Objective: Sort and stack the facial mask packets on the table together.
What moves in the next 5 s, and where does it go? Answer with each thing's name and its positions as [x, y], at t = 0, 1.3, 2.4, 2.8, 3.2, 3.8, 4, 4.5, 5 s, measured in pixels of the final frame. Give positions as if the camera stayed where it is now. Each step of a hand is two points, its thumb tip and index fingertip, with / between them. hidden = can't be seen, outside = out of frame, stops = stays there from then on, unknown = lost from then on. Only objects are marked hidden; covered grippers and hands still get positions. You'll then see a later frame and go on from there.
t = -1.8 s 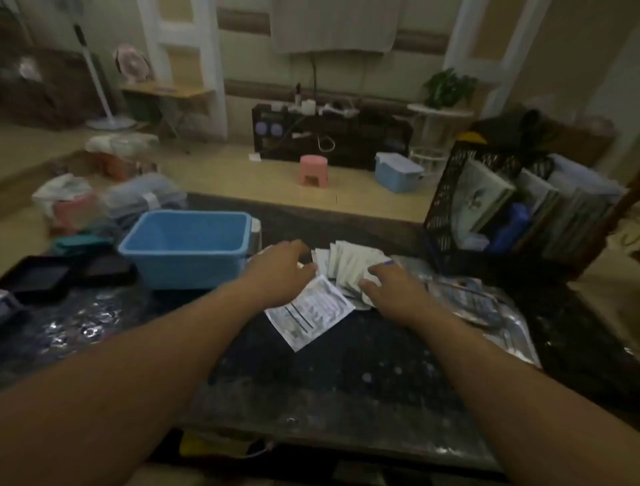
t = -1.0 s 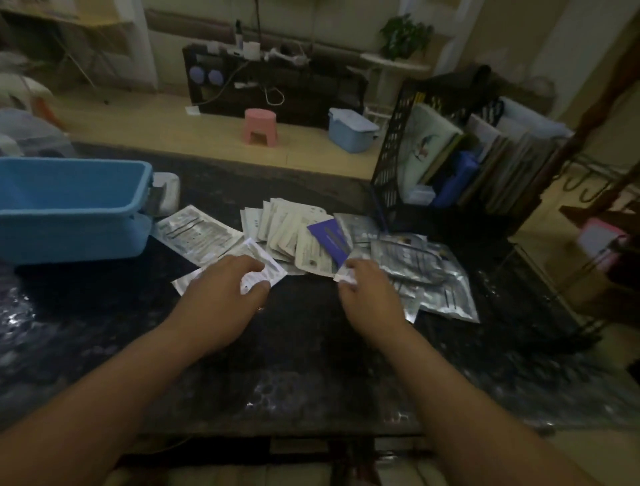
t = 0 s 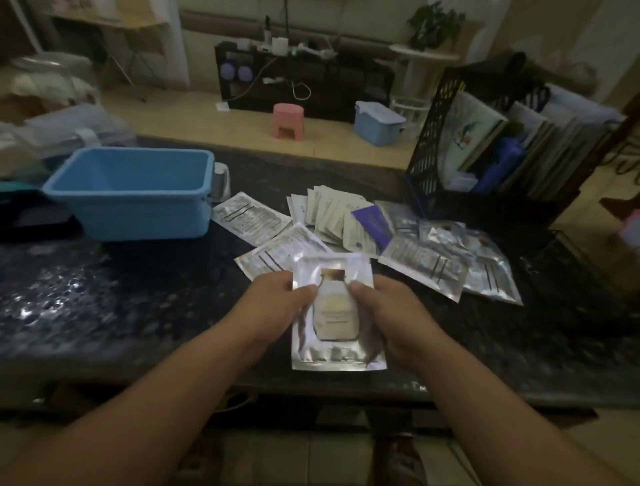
silver mask packet with bottle picture: [423, 267] [322, 324] [315, 320] [315, 320] hidden hidden hidden hidden hidden
silver mask packet with bottle picture: [488, 275] [488, 275] [444, 237] [345, 294] [325, 316] [325, 316] hidden hidden hidden
silver mask packet with bottle picture: [281, 255] [281, 255] [276, 260] [249, 232] [270, 228] [336, 290] [332, 313] stops
silver mask packet with bottle picture: hidden hidden hidden [453, 259] [453, 259] [453, 259] [453, 259] [443, 252] [440, 262]
left hand: [312, 286]/[318, 292] [312, 312]/[312, 284] [261, 271]/[251, 270] [232, 233]/[227, 235] [253, 227]/[253, 227] [313, 272]/[306, 288] [311, 296]/[298, 307] [293, 269]/[282, 271] [298, 273]/[291, 277]
right hand: [354, 285]/[342, 289] [345, 313]/[355, 326] [465, 224]/[459, 233] [366, 252]/[358, 266] [326, 246]/[344, 241] [347, 281]/[337, 282] [346, 301]/[358, 319] [438, 284]/[465, 256] [435, 286]/[436, 291]

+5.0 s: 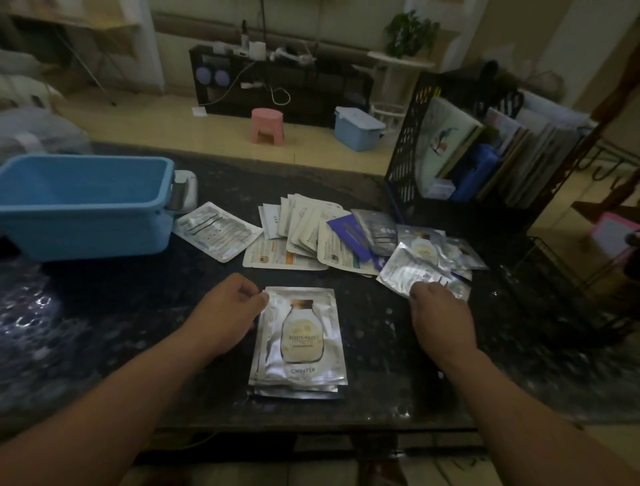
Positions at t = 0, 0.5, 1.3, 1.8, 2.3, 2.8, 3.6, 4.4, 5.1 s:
silver mask packet with bottle picture: [420, 276] [368, 261] [303, 336] [299, 336] [299, 336] [299, 336] hidden hidden hidden
silver mask packet with bottle picture: [424, 246] [424, 246] [424, 246] [419, 249] [399, 245] [309, 288] [285, 322] stops
silver mask packet with bottle picture: hidden hidden [447, 253] [447, 253] [447, 253] [447, 253] [447, 253] [424, 249] [324, 275]
left hand: [268, 293]/[261, 296] [279, 264]/[279, 277] [282, 318]/[263, 325] [223, 294]/[215, 272] [222, 294]/[215, 273] [267, 281]/[267, 302] [258, 306]/[253, 297] [235, 305]/[228, 284] [235, 303]/[229, 279]
right hand: [416, 301]/[417, 305] [404, 264]/[406, 263] [327, 318]/[346, 330] [403, 254]/[433, 253] [409, 262]/[421, 257] [315, 291]/[324, 286] [357, 311]/[370, 325] [441, 265]/[444, 261] [353, 295]/[335, 280]

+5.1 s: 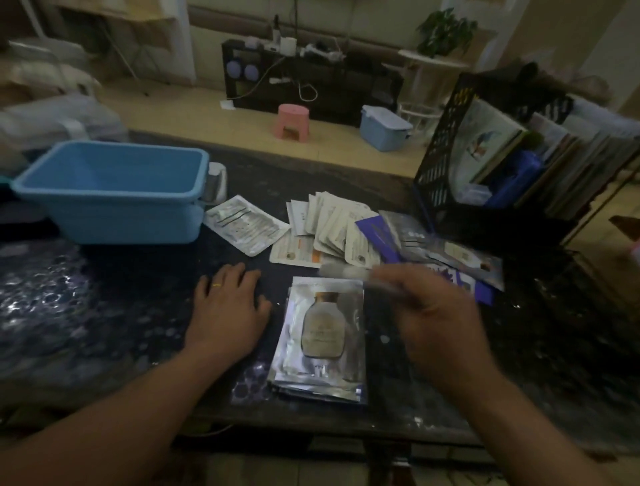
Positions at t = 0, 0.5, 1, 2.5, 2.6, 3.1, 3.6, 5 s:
silver mask packet with bottle picture: [360, 277] [339, 328] [334, 338] [334, 338] hidden hidden hidden hidden
silver mask packet with bottle picture: [467, 261] [467, 261] [444, 249] [362, 284] [340, 320] [340, 326] [340, 326] hidden
silver mask packet with bottle picture: [407, 234] [407, 234] [407, 234] [407, 234] [407, 234] [407, 234] [401, 227] [352, 322]
right hand: [385, 299]/[369, 282] [373, 390]/[347, 369] [443, 264]/[461, 252] [384, 279]/[379, 274] [365, 318]/[364, 310] [389, 281]/[399, 278] [408, 255]/[411, 252] [381, 291]/[404, 301]

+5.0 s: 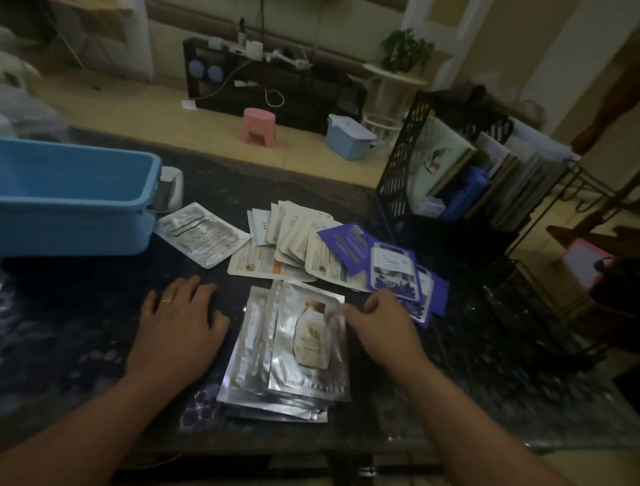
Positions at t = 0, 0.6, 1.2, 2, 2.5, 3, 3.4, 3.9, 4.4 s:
purple mask packet: [394, 272] [385, 267] [389, 304] [385, 286] [332, 352] [343, 354] stops
purple mask packet: [422, 298] [422, 298] [422, 298] [422, 298] [422, 298] [405, 285] [411, 287] [410, 304] [374, 333]
right hand: [341, 304]/[364, 313] [390, 283]/[409, 285] [396, 303]/[388, 293] [395, 295]/[384, 275] [340, 357]/[336, 359] [390, 287]/[421, 293] [400, 281]/[416, 282] [423, 306]/[415, 295] [388, 327]/[378, 326]

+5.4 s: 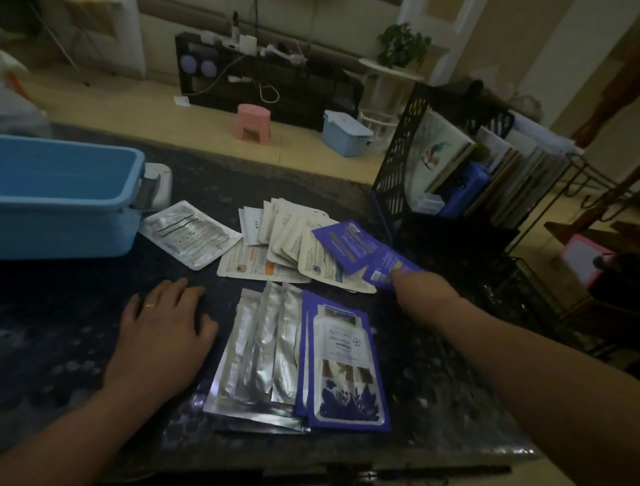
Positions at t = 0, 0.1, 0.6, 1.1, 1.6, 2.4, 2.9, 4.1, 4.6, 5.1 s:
purple mask packet: [390, 269] [400, 275] [425, 321] [397, 324] [399, 356] [419, 347] [419, 351] [356, 385] stops
purple mask packet: [347, 245] [347, 245] [347, 245] [347, 245] [347, 245] [347, 245] [347, 245] [381, 233] [408, 293] [409, 353]
right hand: [401, 291]/[399, 274] [407, 296]/[401, 274] [442, 310]/[437, 313] [419, 309]/[408, 303] [414, 365]/[409, 357] [405, 340]/[430, 301] [423, 342]/[411, 340] [390, 239]/[384, 235] [427, 307]/[424, 295] [446, 330]/[423, 313]

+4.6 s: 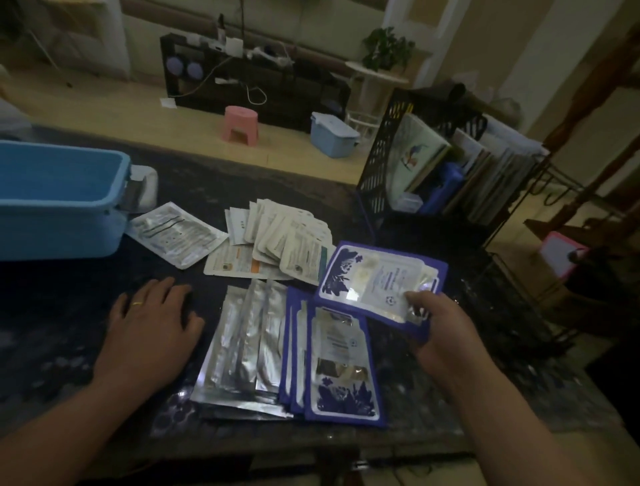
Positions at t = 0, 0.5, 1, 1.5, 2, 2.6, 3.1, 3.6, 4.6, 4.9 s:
purple mask packet: [381, 285] [380, 338] [376, 375] [374, 365] [333, 363] stops
white mask packet with green illustration: [308, 257] [308, 257] [308, 257] [308, 257] [315, 262] [349, 248] [381, 281] [379, 338] [366, 363] [366, 363]
right hand: [403, 299]/[401, 288] [420, 319]/[400, 304] [379, 329]/[377, 332] [376, 313]/[371, 321] [327, 289]/[345, 277] [367, 255]/[361, 265] [410, 277]/[394, 268] [399, 328]/[388, 329] [293, 275]/[300, 254] [329, 257]/[330, 262]

